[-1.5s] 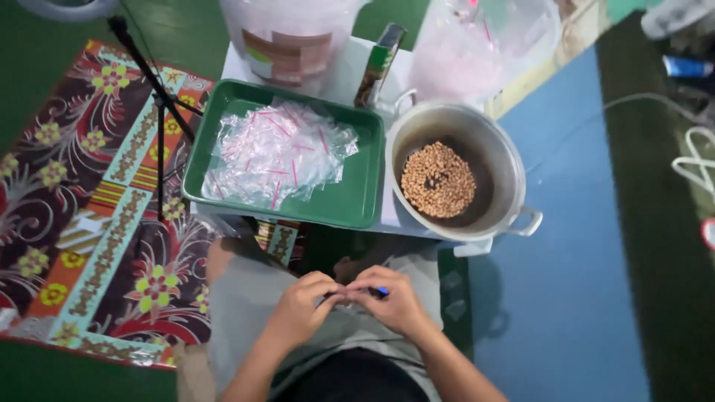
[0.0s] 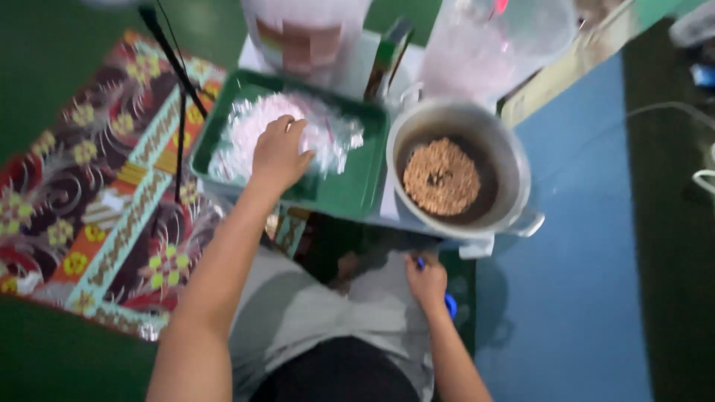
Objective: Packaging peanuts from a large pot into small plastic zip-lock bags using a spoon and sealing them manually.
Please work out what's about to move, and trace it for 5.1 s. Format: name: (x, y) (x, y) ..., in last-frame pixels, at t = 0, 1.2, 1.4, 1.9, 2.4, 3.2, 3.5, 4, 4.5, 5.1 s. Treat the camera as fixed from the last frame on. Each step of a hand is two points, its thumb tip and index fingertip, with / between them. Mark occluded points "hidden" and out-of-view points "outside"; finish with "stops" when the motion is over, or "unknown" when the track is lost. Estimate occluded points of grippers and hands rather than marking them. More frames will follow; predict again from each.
blue plastic spoon: (438, 288) (432, 293) (406, 286) (387, 329) (370, 344) (397, 308) (406, 318) (453, 184) (458, 197) (453, 199)
small clear zip-lock bag: hidden (262, 137) (311, 225) (339, 305) (327, 314) (337, 304) (348, 295) (360, 278) (336, 278) (335, 275)
left hand: (310, 156)/(303, 125) (264, 130)/(258, 125) (307, 210)/(310, 203) (320, 307)/(325, 304) (324, 324)/(319, 326) (330, 326)/(345, 304) (331, 310)/(343, 297) (347, 287)/(354, 279) (329, 287)/(331, 281) (329, 282)/(328, 278)
right hand: (406, 257)/(416, 257) (394, 268)/(396, 268) (379, 295)/(382, 272) (354, 304)/(354, 300) (333, 313)/(336, 310) (352, 305)/(353, 303) (415, 271)/(403, 277) (457, 214)/(461, 198) (495, 214)/(486, 211) (489, 216)/(480, 211)

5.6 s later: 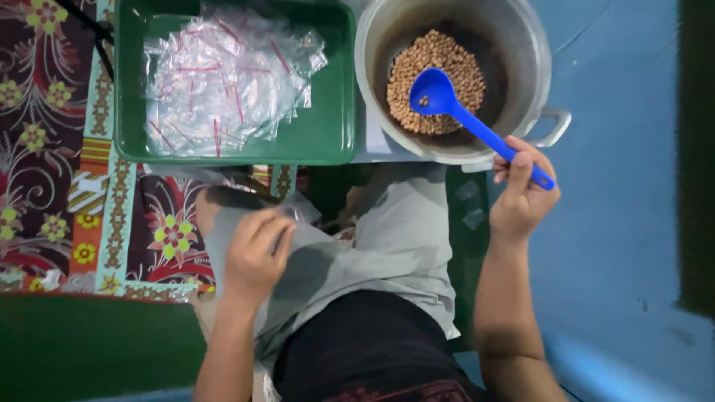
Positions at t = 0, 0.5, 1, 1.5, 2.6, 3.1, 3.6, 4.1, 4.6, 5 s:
blue plastic spoon: (469, 122) (355, 188) (387, 210) (376, 239) (377, 239) outside (439, 239) (437, 229) stops
small clear zip-lock bag: (298, 211) (296, 178) (302, 188) (325, 240) (337, 205) outside hidden hidden hidden hidden
left hand: (293, 223)/(290, 221) (302, 184)/(281, 183) (301, 196)/(293, 193) (318, 251)/(322, 244) (299, 258)/(291, 229) (308, 281)/(307, 263) (275, 260)/(273, 248) (226, 111)/(204, 103) (207, 117)/(208, 114) (205, 120)/(196, 107)
right hand: (526, 150)/(510, 138) (401, 236)/(393, 216) (450, 278)/(419, 241) (334, 243)/(332, 238) (366, 175)/(369, 180) outside (355, 248)/(362, 228) (379, 216)/(382, 212) (376, 213)/(379, 211) (372, 224)/(375, 216)

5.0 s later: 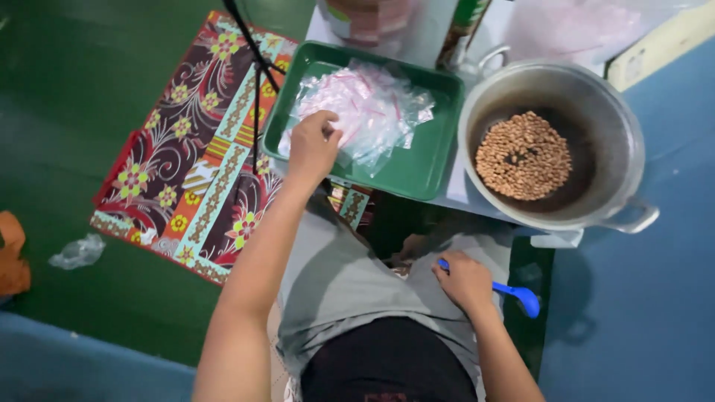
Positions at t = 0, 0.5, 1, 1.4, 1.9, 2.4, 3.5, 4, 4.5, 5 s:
blue plastic spoon: (497, 287) (476, 301) (435, 293) (429, 267) (440, 263) (427, 261) (538, 173) (526, 182) (533, 181) (539, 189)
small clear zip-lock bag: (334, 130) (332, 146) (406, 249) (393, 257) (404, 269) (401, 266) (391, 257) (385, 251) (386, 252) (391, 253)
left hand: (339, 136)/(337, 125) (345, 145)/(339, 144) (394, 269)/(393, 257) (384, 259)/(387, 256) (403, 273)/(400, 271) (393, 275)/(397, 266) (384, 263)/(384, 260) (380, 259)/(374, 258) (382, 259)/(376, 259) (383, 259)/(380, 256)
right hand: (436, 267)/(440, 262) (421, 282)/(424, 272) (428, 255)/(425, 252) (403, 265)/(401, 255) (409, 269)/(410, 269) (411, 270)/(414, 268) (547, 198)/(556, 186) (553, 206)/(552, 197) (547, 208)/(550, 201) (585, 214)/(572, 207)

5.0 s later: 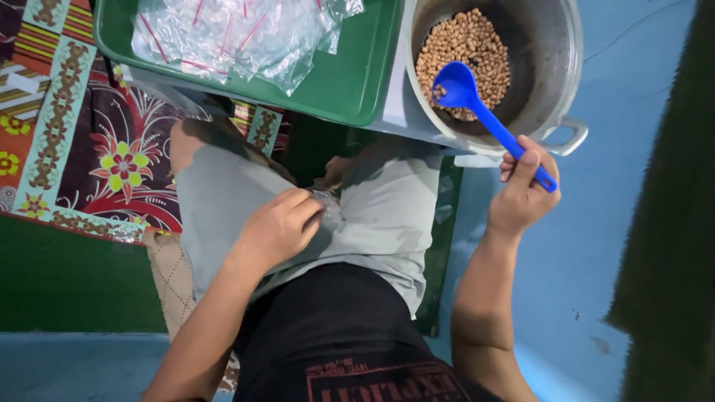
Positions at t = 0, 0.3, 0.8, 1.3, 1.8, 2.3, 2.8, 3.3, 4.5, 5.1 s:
blue plastic spoon: (489, 121) (495, 117) (502, 114) (500, 118) (365, 185) (381, 206) (387, 232) (388, 234) (425, 209) (431, 211)
small clear zip-lock bag: (326, 207) (322, 205) (319, 204) (311, 195) (304, 174) (299, 178) (332, 216) (327, 218) hidden hidden
left hand: (319, 215)/(314, 211) (314, 214)/(308, 214) (312, 213)/(307, 212) (302, 206)/(305, 197) (298, 176)/(292, 174) (300, 183)/(296, 180) (325, 222)/(331, 214) (328, 221)/(328, 221) outside (288, 39)/(285, 12)
right hand: (536, 151)/(520, 140) (540, 151)/(526, 140) (541, 149)/(530, 138) (561, 160)/(546, 146) (408, 233)/(405, 210) (436, 287)/(415, 238) (338, 221)/(336, 213) (333, 222)/(335, 223) (400, 183)/(400, 174) (403, 178)/(407, 174)

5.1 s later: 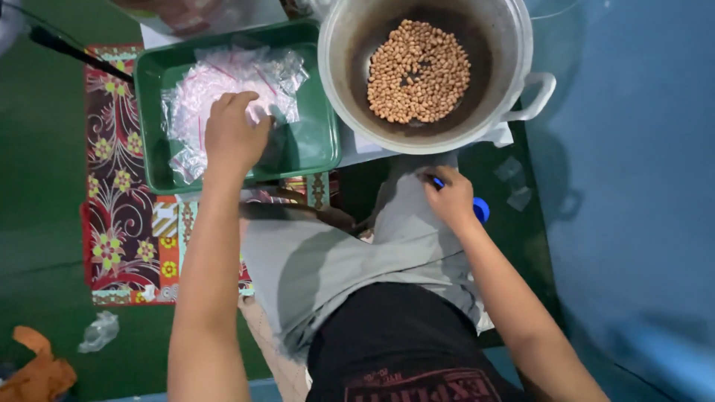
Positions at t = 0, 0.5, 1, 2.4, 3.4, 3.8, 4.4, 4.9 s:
blue plastic spoon: (461, 199) (460, 199) (461, 196) (464, 221) (467, 221) (469, 224) (459, 225) (452, 230)
green snack packet: outside outside outside (373, 224) (385, 242) (383, 252) (379, 244) (368, 237)
left hand: (267, 119)/(257, 102) (261, 102)/(263, 88) outside (308, 222)/(314, 208) (360, 251)/(371, 234) (366, 248)/(374, 244) (345, 258)/(349, 243) (325, 240)/(321, 235)
right hand: (421, 179)/(422, 174) (420, 180)/(421, 177) (425, 181)/(425, 172) (395, 259)/(374, 213) (412, 260)/(385, 231) (416, 265)/(391, 242) (405, 265)/(375, 232) (396, 260)/(372, 221)

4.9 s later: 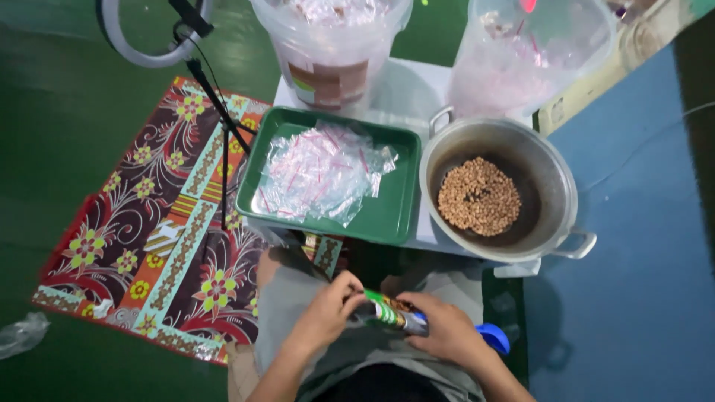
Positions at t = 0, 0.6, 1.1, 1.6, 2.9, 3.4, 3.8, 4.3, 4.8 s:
blue plastic spoon: (475, 332) (462, 336) (473, 358) (442, 329) (477, 334) (477, 332) (477, 342) (438, 331) (437, 323)
green snack packet: (391, 313) (387, 310) (374, 317) (392, 295) (405, 95) stops
small clear zip-lock bag: hidden hidden hidden hidden hidden hidden (342, 169) (395, 298) (385, 285)
left hand: (361, 299)/(358, 293) (371, 284)/(360, 270) outside (400, 329)/(364, 254) (400, 108)/(388, 83) (359, 172)/(352, 149) (353, 166)/(351, 163) (384, 300)/(391, 286) (371, 287)/(371, 275)
right hand: (414, 343)/(403, 299) (401, 343)/(392, 302) (399, 330)/(399, 300) (387, 332)/(397, 281) (443, 304)/(443, 302) (436, 300)/(437, 302) (431, 306)/(434, 305) (403, 306)/(398, 298) (405, 296)/(400, 289)

